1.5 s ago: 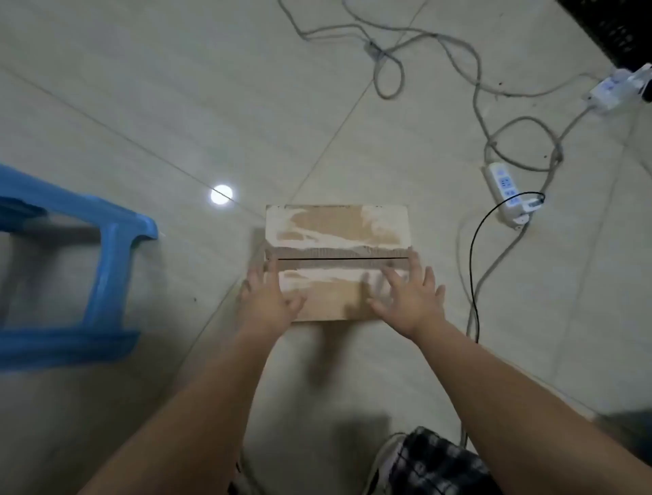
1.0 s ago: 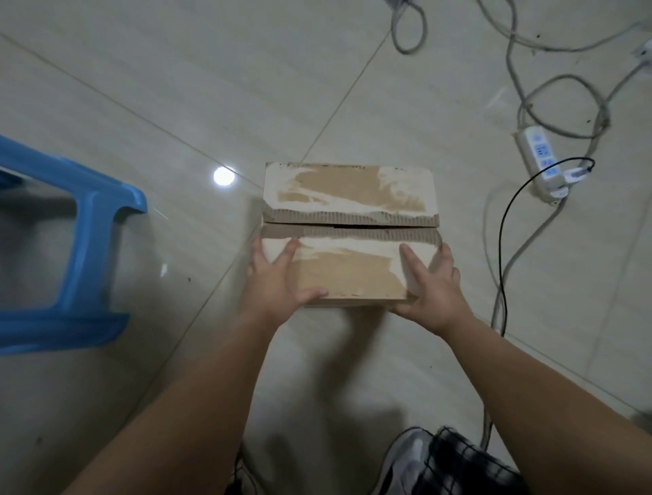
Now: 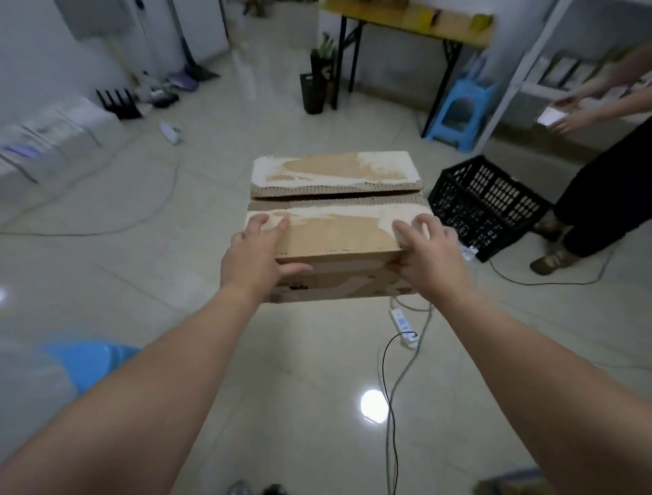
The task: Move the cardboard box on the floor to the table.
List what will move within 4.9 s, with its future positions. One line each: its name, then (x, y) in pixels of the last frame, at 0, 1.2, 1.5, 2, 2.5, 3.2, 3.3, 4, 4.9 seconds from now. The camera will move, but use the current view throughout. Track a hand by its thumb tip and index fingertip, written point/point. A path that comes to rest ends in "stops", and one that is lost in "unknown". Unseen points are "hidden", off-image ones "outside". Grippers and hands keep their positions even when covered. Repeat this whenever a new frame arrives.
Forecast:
cardboard box with torn white patches: (337, 225) (363, 22) (386, 0) outside outside outside outside outside outside
left hand: (312, 263)/(284, 215) (342, 10)/outside outside outside outside outside outside outside outside
right hand: (396, 266)/(396, 227) (390, 30)/(404, 9) (409, 5)/outside outside outside outside outside outside outside

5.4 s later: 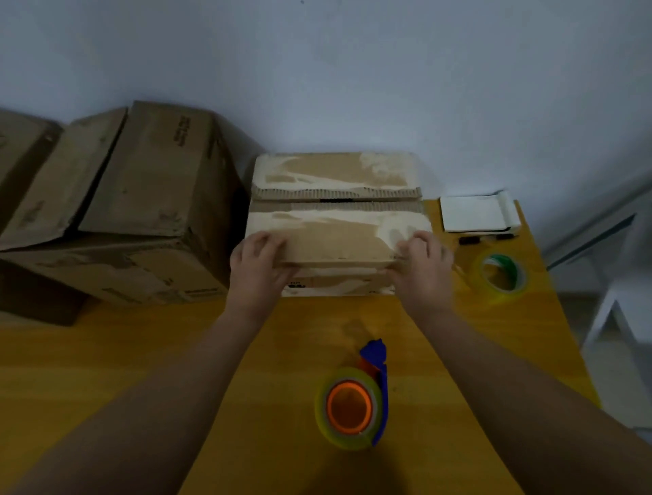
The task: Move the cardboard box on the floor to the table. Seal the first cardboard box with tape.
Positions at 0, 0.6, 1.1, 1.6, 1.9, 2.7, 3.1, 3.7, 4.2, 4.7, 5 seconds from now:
cardboard box with torn white patches: (337, 225) (338, 221) (338, 221) (338, 221) (333, 224) (333, 351) (341, 355) stops
blue and orange tape dispenser: (354, 401) (354, 401) (357, 399) (359, 300) (381, 256) (439, 465) (322, 448) (259, 436) (305, 394) (284, 362) (282, 360)
left hand: (294, 266)/(280, 237) (323, 315)/(316, 283) (332, 397)/(321, 365) (289, 286)/(274, 257) (287, 252)/(270, 233) (266, 424)/(225, 388) (178, 410)/(257, 426) (192, 377)/(201, 380) (161, 363)/(166, 374) (203, 335)/(179, 355) (223, 338)/(211, 353)
right hand: (382, 271)/(402, 249) (357, 329)/(370, 313) (361, 403)/(383, 385) (368, 296)/(385, 281) (380, 252)/(391, 234) (426, 448)/(435, 407) (324, 426)/(313, 349) (279, 406)/(235, 356) (296, 391)/(270, 319) (266, 361)/(251, 309) (267, 360)/(253, 311)

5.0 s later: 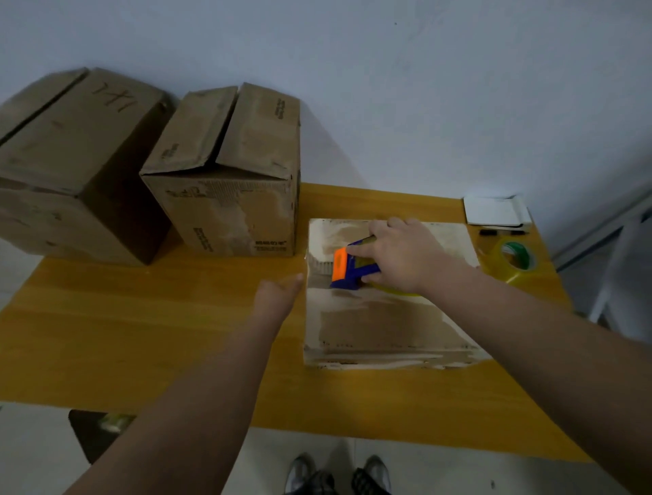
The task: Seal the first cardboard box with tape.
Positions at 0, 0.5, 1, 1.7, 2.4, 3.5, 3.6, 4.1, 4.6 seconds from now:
blue and orange tape dispenser: (372, 268) (372, 269) (374, 261) (450, 275) (470, 276) (462, 281) (464, 281) (544, 294) (533, 296)
left hand: (300, 271)/(282, 290) (320, 252)/(313, 254) (343, 313)/(326, 243) (369, 307)/(347, 257) (393, 298)/(360, 256) (390, 291)/(366, 253) (391, 292)/(366, 254) (389, 290)/(364, 254) (390, 296)/(362, 258)
right hand: (355, 273)/(342, 239) (355, 274)/(342, 237) (355, 271)/(340, 230) (430, 280)/(414, 242) (437, 254)/(430, 231) (405, 275)/(410, 255) (421, 293)/(424, 264) (508, 298)/(489, 258) (493, 295)/(476, 258)

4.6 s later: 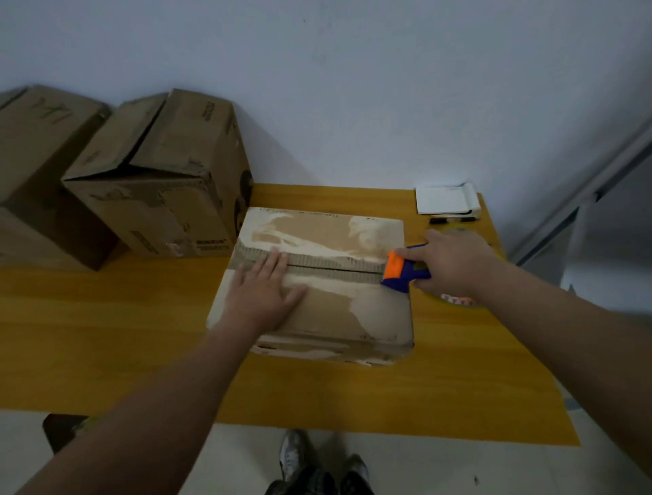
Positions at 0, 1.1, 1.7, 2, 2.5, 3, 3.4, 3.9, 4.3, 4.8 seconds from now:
cardboard box with torn white patches: (316, 285) (260, 299) (211, 299) (216, 295) (215, 293) (217, 292) (219, 292) (222, 303) (226, 309) (225, 310)
blue and orange tape dispenser: (428, 274) (385, 299) (420, 288) (416, 288) (393, 299) (388, 334) (370, 325) (366, 338) stops
left hand: (304, 284)/(285, 249) (354, 323)/(315, 267) (309, 310)/(271, 265) (313, 293)/(296, 257) (311, 286)/(294, 253) (310, 288)/(296, 254) (309, 291)/(293, 260) (308, 311)/(296, 276) (315, 326)/(300, 285) (304, 337)/(299, 285)
right hand: (402, 277)/(388, 242) (357, 299)/(346, 255) (402, 301)/(379, 254) (402, 301)/(384, 257) (379, 312)/(362, 274) (374, 324)/(377, 318) (371, 300)/(385, 308) (327, 279)/(316, 283) (317, 320)/(326, 325) (326, 330)/(340, 331)

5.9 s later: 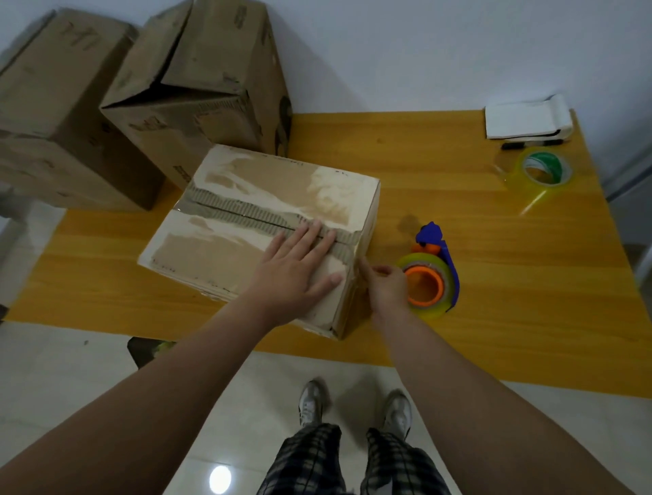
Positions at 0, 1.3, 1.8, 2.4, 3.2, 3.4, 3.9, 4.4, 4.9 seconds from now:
cardboard box with torn white patches: (267, 237) (267, 242) (265, 242) (247, 244) (303, 255) (353, 246) (387, 179) stops
blue and orange tape dispenser: (428, 276) (428, 276) (428, 276) (428, 276) (468, 298) (513, 292) (491, 294) (398, 280) (400, 270)
left hand: (339, 271)/(330, 223) (208, 226)/(216, 198) (192, 208)/(182, 207) (345, 253)/(336, 208) (401, 308)/(403, 265) (428, 305)/(445, 268) (438, 199)/(444, 229) (353, 252)/(350, 260) (264, 232)/(263, 241)
right hand: (359, 256)/(369, 267) (351, 221)/(352, 240) (291, 239)/(306, 205) (398, 247)/(390, 233) (478, 305)/(500, 285) (528, 299)/(530, 274) (493, 298)/(514, 264) (402, 285)/(407, 238) (385, 282)/(403, 201)

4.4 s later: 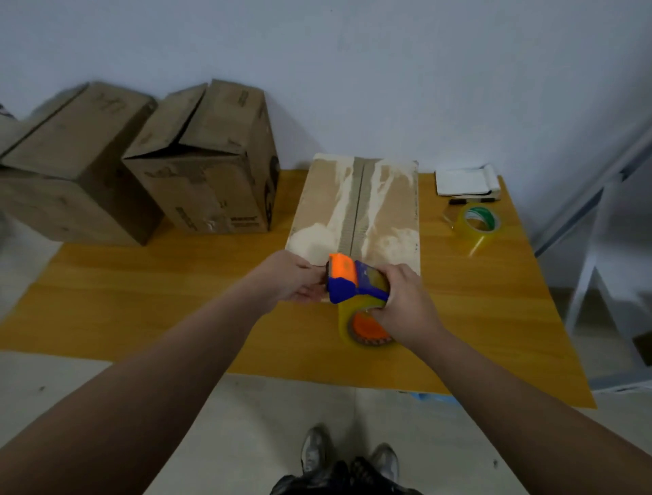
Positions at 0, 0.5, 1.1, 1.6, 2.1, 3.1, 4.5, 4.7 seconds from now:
blue and orange tape dispenser: (363, 299) (358, 289) (341, 269) (330, 296) (325, 308) (339, 255) (339, 247) (339, 247)
left hand: (326, 273)/(325, 281) (256, 259)/(253, 267) (256, 229)/(237, 245) (255, 180)/(248, 190) (289, 170)/(286, 179) (259, 236)/(243, 251) (289, 256)/(278, 269) (274, 237)/(283, 245)
right hand: (367, 303)/(370, 265) (352, 300)/(365, 236) (351, 278)/(333, 234) (331, 290)/(331, 268) (328, 304)/(325, 276) (352, 255)/(322, 217) (351, 249)/(329, 218) (352, 250)/(330, 218)

